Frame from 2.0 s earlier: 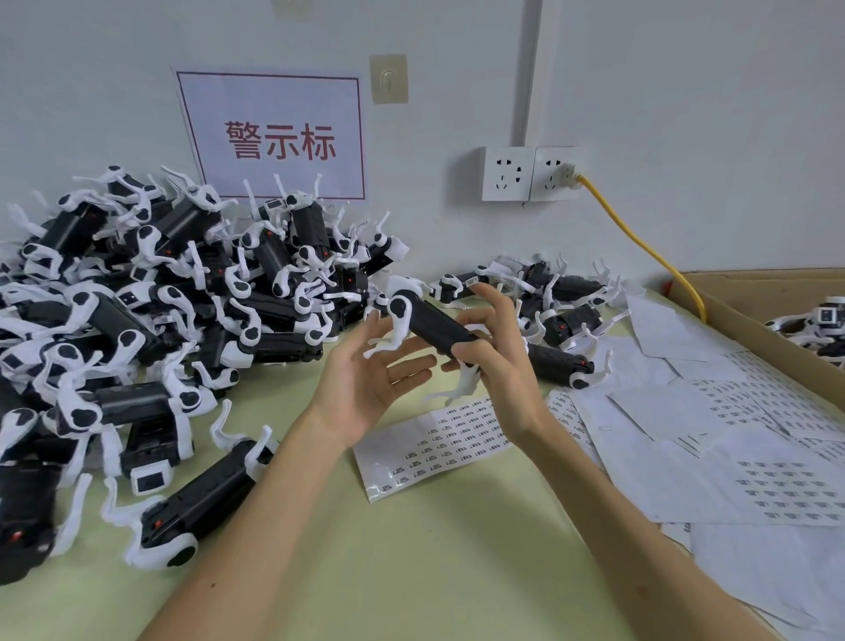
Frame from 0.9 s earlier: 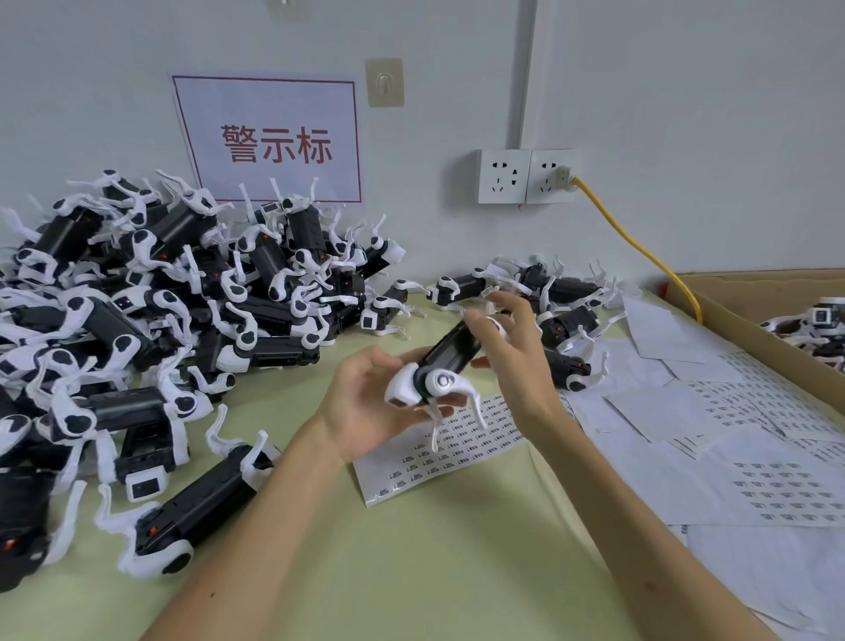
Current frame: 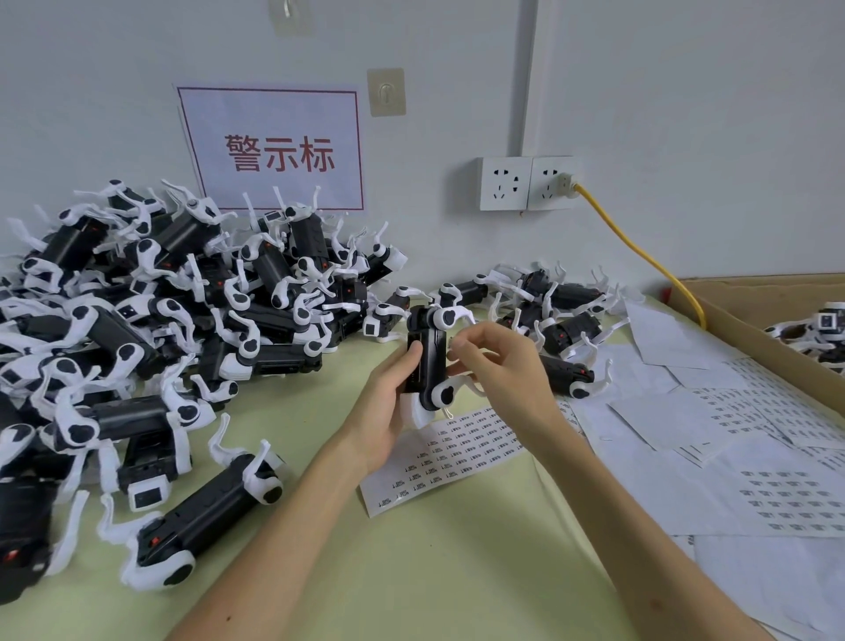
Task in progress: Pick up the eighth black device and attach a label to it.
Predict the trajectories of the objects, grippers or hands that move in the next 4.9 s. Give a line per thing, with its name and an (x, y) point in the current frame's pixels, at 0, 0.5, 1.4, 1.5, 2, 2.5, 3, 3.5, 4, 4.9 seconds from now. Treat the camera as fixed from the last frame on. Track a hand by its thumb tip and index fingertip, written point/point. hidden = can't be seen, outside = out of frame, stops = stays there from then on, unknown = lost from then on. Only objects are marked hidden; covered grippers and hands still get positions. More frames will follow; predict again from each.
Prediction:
black robot dog toy with white legs: (428, 357) (431, 358) (432, 361) (433, 361) (433, 360) (436, 366) (429, 361) (443, 390) (542, 310) hidden
small white sticker label: hidden (452, 342) (453, 344) (453, 344) (452, 345) (446, 344) (439, 342) (464, 380) hidden hidden
left hand: (422, 337)/(450, 339) (431, 347)/(446, 336) (436, 351)/(443, 340) (437, 350)/(444, 338) (432, 348)/(448, 335) (431, 342)/(466, 352) (426, 344)/(462, 357) (451, 363)/(467, 392) (381, 361)/(391, 366) (395, 406)/(434, 407)
right hand: (452, 340)/(452, 352) (460, 339)/(455, 351) (462, 343)/(458, 353) (462, 344)/(458, 353) (453, 344)/(479, 367) (439, 342)/(461, 368) (448, 348)/(459, 362) (469, 357)/(449, 341) (585, 299)/(567, 316) (460, 444)/(454, 408)

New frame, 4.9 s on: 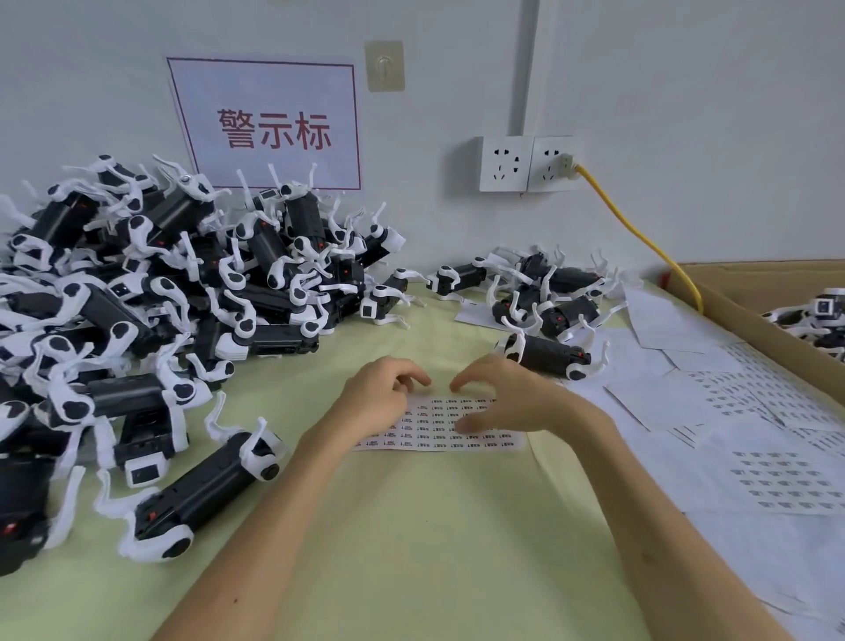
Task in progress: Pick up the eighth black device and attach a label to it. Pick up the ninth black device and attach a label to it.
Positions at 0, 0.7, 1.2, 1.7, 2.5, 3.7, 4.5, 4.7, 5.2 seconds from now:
white sheet of small labels: (436, 423) (421, 426) (438, 401) (429, 405) (429, 409) (430, 431) stops
small white sticker label: hidden hidden hidden hidden (448, 345) (435, 337) (454, 337) (451, 322) (441, 283)
left hand: (392, 387)/(431, 388) (434, 393)/(440, 368) (440, 381)/(448, 375) (438, 368)/(448, 358) (440, 371)/(452, 360) (431, 339)/(439, 341) (428, 365)/(451, 339) (416, 376)/(437, 381) unknown
right hand: (456, 424)/(451, 389) (457, 388)/(458, 351) (499, 323)/(486, 309) (443, 352)/(446, 339) (458, 347)/(453, 353) (454, 333)/(455, 343) (460, 339)/(462, 344) (424, 358)/(424, 319) (248, 429)/(232, 395)

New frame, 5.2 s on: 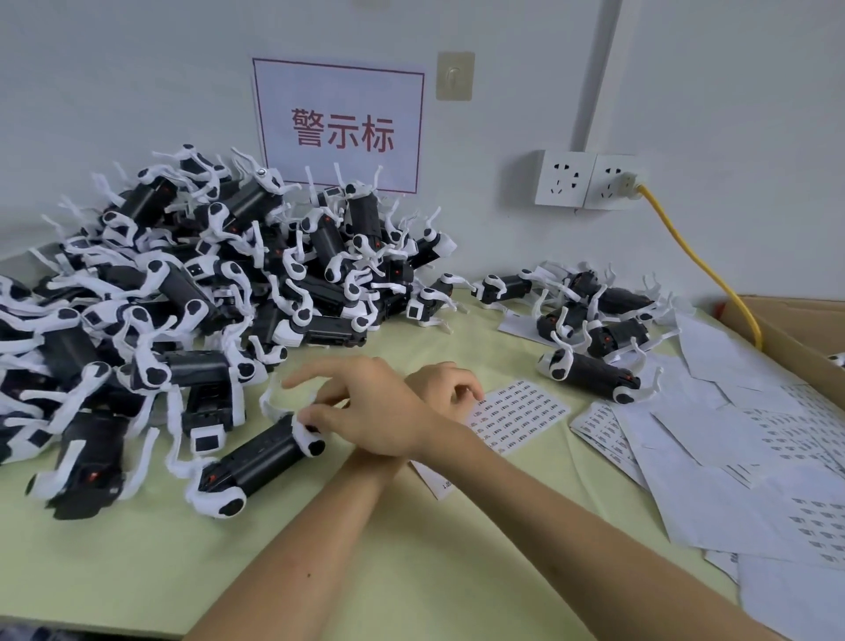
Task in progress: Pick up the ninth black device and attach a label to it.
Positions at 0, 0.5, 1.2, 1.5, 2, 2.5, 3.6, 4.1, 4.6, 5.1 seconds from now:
black robot dog toy with white legs: (257, 461) (442, 335) (525, 396) (481, 332) (481, 329) (451, 317) (482, 334) (463, 343) (460, 343) (471, 348)
small white sticker label: (501, 292) (497, 247) hidden hidden hidden hidden hidden hidden hidden (487, 328)
right hand: (305, 413)/(292, 379) (490, 290)/(491, 256) (505, 318)/(518, 283) (499, 323)/(528, 261) (476, 336)/(495, 277) (476, 337)/(493, 282) (527, 296)/(526, 292) (502, 317)/(521, 301) (483, 327)/(483, 337) (489, 325)/(488, 337)

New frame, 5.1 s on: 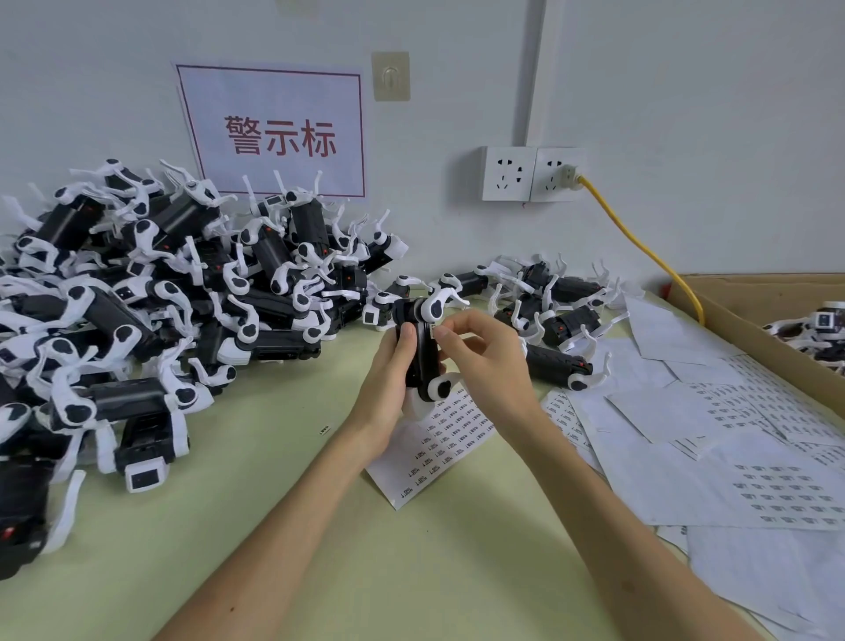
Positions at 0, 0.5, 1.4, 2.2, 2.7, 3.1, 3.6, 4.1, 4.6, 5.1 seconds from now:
black robot dog toy with white legs: (420, 350) (422, 352) (424, 352) (423, 359) (419, 365) (420, 365) (425, 365) (421, 365) (445, 371) (446, 326)
small white sticker label: (434, 329) (435, 330) hidden hidden (429, 340) (421, 342) (434, 345) (429, 345) (463, 352) hidden
left hand: (411, 323)/(434, 327) (412, 325)/(434, 330) (412, 325)/(449, 342) (444, 336)/(443, 365) (426, 338)/(443, 362) (426, 351)/(441, 366) (428, 360)/(442, 359) (426, 361)/(439, 352) (455, 350)/(473, 376) (380, 304)/(418, 322)
right hand: (436, 326)/(436, 338) (437, 326)/(438, 339) (433, 327)/(449, 348) (436, 344)/(439, 361) (427, 351)/(437, 361) (429, 361)/(437, 363) (438, 349)/(449, 363) (434, 360)/(448, 367) (466, 325)/(453, 310) (465, 323)/(470, 330)

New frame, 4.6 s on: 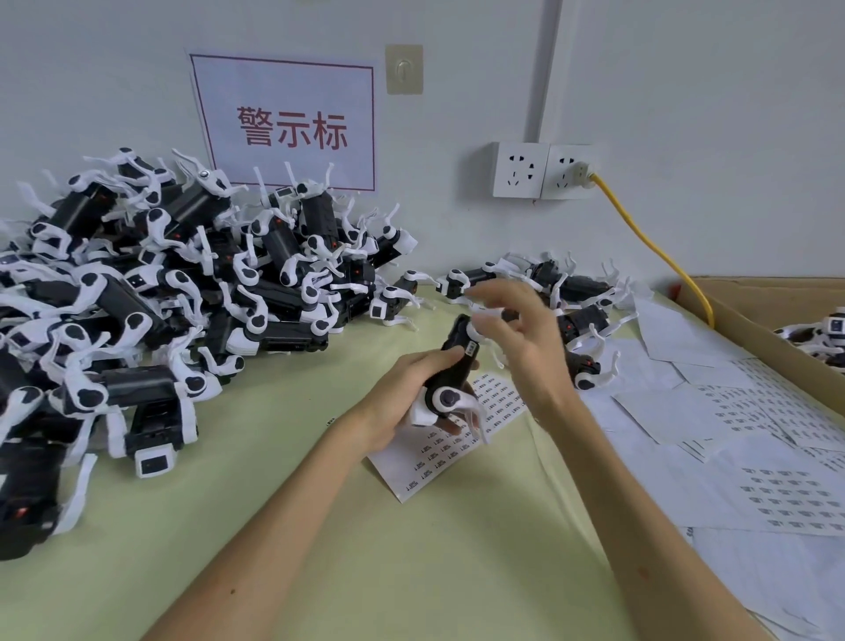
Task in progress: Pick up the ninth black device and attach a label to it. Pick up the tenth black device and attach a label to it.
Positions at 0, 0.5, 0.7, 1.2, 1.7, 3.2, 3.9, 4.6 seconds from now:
black robot dog toy with white legs: (453, 366) (455, 321) (435, 345) (843, 260) hidden hidden hidden hidden
white sheet of small labels: (438, 435) (438, 435) (438, 435) (449, 432) (429, 433) (429, 405) stops
left hand: (463, 345)/(481, 372) (389, 297)/(427, 317) (396, 322)/(401, 333) (457, 398)/(445, 389) (444, 414)/(448, 381) (426, 369)/(431, 355) (418, 380)/(447, 354) (434, 371)/(451, 350)
right hand: (475, 321)/(463, 305) (474, 318)/(479, 326) (461, 340)/(441, 356) (779, 329)/(750, 313) (454, 391)/(459, 359) (479, 354)/(482, 314) (468, 351)/(466, 335) (456, 353)/(454, 350)

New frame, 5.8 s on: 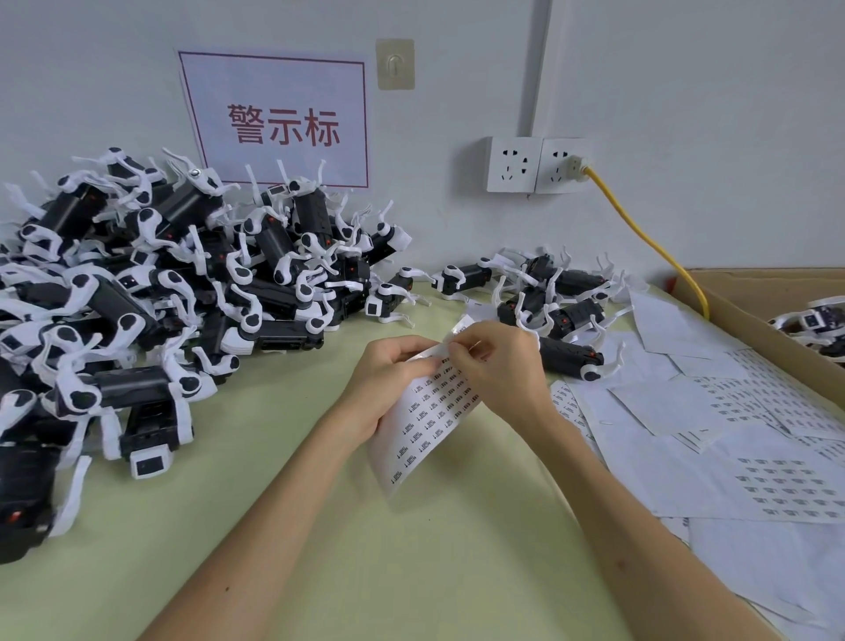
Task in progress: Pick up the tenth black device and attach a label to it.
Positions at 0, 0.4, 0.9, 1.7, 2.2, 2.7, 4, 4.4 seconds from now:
black robot dog toy with white legs: (277, 334) (277, 334) (277, 334) (277, 334) (277, 334) (279, 334) (439, 316) (439, 312)
white sheet of small labels: (425, 407) (425, 406) (427, 425) stops
small white sticker label: hidden (459, 330) (440, 339) (446, 338) (462, 320) (458, 331) hidden hidden
left hand: (434, 368)/(450, 356) (428, 370)/(436, 346) (413, 330)/(433, 357) (428, 345)/(445, 334) (373, 342)/(373, 326) (298, 355)/(273, 319) (364, 303)/(373, 307) (408, 309)/(405, 299)
right hand: (460, 348)/(450, 355) (469, 336)/(463, 344) (442, 336)/(445, 341) (453, 334)/(450, 339) (465, 325)/(464, 331) (469, 330)/(460, 333) (465, 309)/(508, 270) (473, 299)/(490, 287)

